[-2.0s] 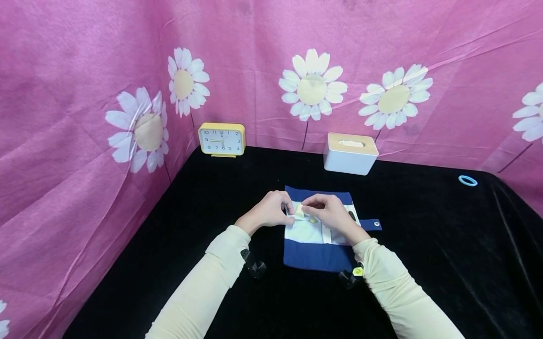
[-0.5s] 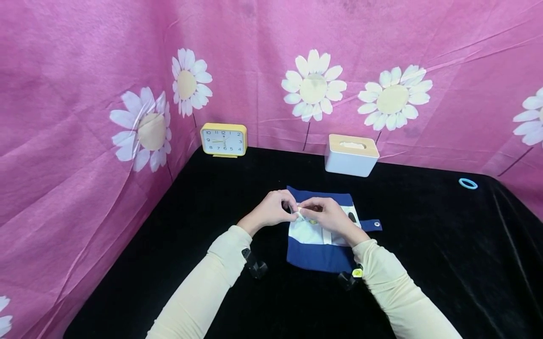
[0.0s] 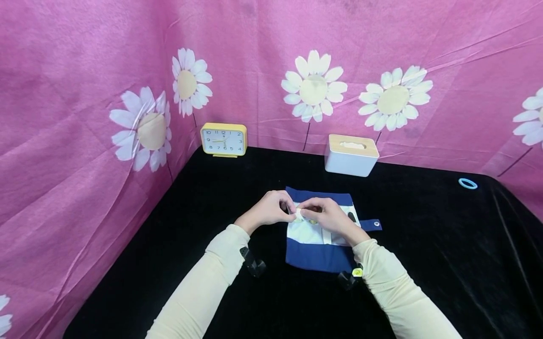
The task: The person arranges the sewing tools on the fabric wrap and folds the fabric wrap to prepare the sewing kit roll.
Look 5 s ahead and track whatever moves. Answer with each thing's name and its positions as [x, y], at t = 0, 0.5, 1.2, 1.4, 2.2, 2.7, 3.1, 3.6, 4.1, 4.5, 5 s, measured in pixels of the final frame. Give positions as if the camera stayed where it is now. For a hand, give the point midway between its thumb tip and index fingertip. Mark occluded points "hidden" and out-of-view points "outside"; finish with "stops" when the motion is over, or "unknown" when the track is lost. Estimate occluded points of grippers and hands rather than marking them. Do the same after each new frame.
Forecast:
left hand: [300, 218] [299, 219] [299, 221] [300, 221] [299, 212] [292, 191] [293, 189] [300, 188] [301, 192] [301, 192] [300, 187]
right hand: [305, 211] [306, 214] [305, 215] [306, 215] [317, 206] [370, 239] [381, 263] [378, 266] [376, 265] [376, 263] [380, 258]

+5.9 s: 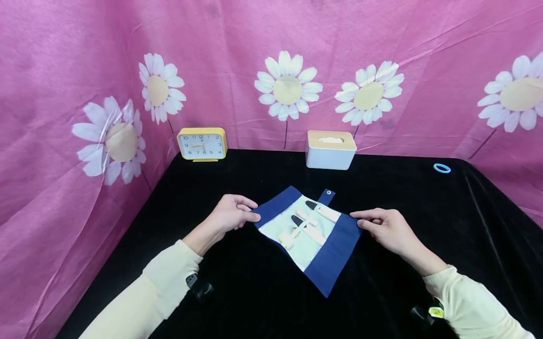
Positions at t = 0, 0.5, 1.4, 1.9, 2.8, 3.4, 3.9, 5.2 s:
left hand: [263, 214] [261, 219] [284, 203] [282, 203] [283, 202] [283, 201] [280, 209] [268, 231]
right hand: [362, 221] [367, 227] [364, 254] [363, 251] [355, 243] [361, 232] [361, 219] [358, 226]

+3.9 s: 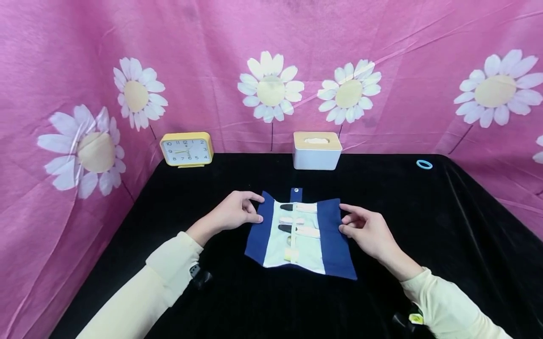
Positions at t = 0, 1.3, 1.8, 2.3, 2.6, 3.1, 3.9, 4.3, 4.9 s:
left hand: [268, 212] [256, 235] [268, 259] [269, 269] [267, 266] [266, 257] [263, 248] [261, 244] [261, 243]
right hand: [348, 218] [345, 225] [343, 252] [346, 263] [345, 259] [347, 256] [346, 245] [342, 240] [340, 239]

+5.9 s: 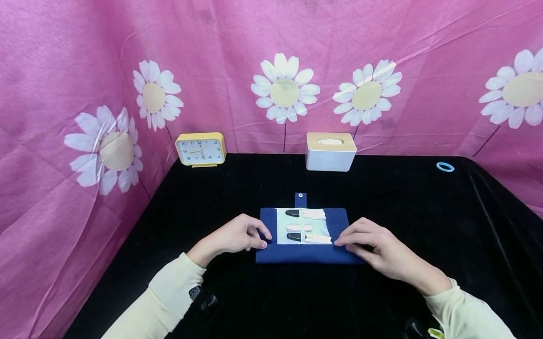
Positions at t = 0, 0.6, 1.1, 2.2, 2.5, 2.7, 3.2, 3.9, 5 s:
navy fabric wrap with pale green lining: [307, 236] [307, 237] [307, 238] [306, 237] [307, 238] [307, 245] [309, 254] [311, 248] [310, 245]
left hand: [272, 247] [275, 243] [283, 266] [278, 258] [278, 257] [278, 262] [279, 260] [272, 239] [271, 236]
right hand: [348, 251] [346, 261] [347, 265] [348, 260] [348, 261] [352, 264] [359, 263] [350, 230] [347, 230]

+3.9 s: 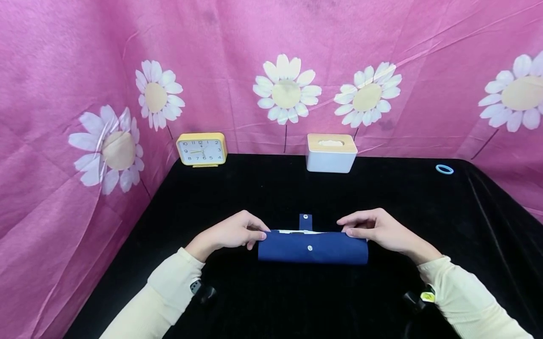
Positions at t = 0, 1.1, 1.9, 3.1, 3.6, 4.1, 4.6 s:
right hand: [351, 230] [348, 231] [316, 217] [318, 222] [319, 238] [320, 247] [320, 250]

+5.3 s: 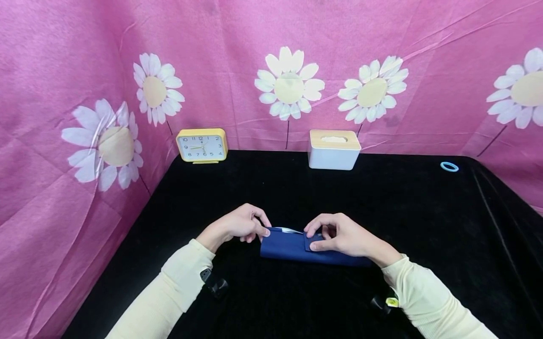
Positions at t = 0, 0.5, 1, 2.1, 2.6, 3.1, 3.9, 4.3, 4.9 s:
right hand: [315, 245] [313, 241] [313, 242] [314, 243] [313, 238] [313, 244] [312, 243] [311, 243] [319, 223]

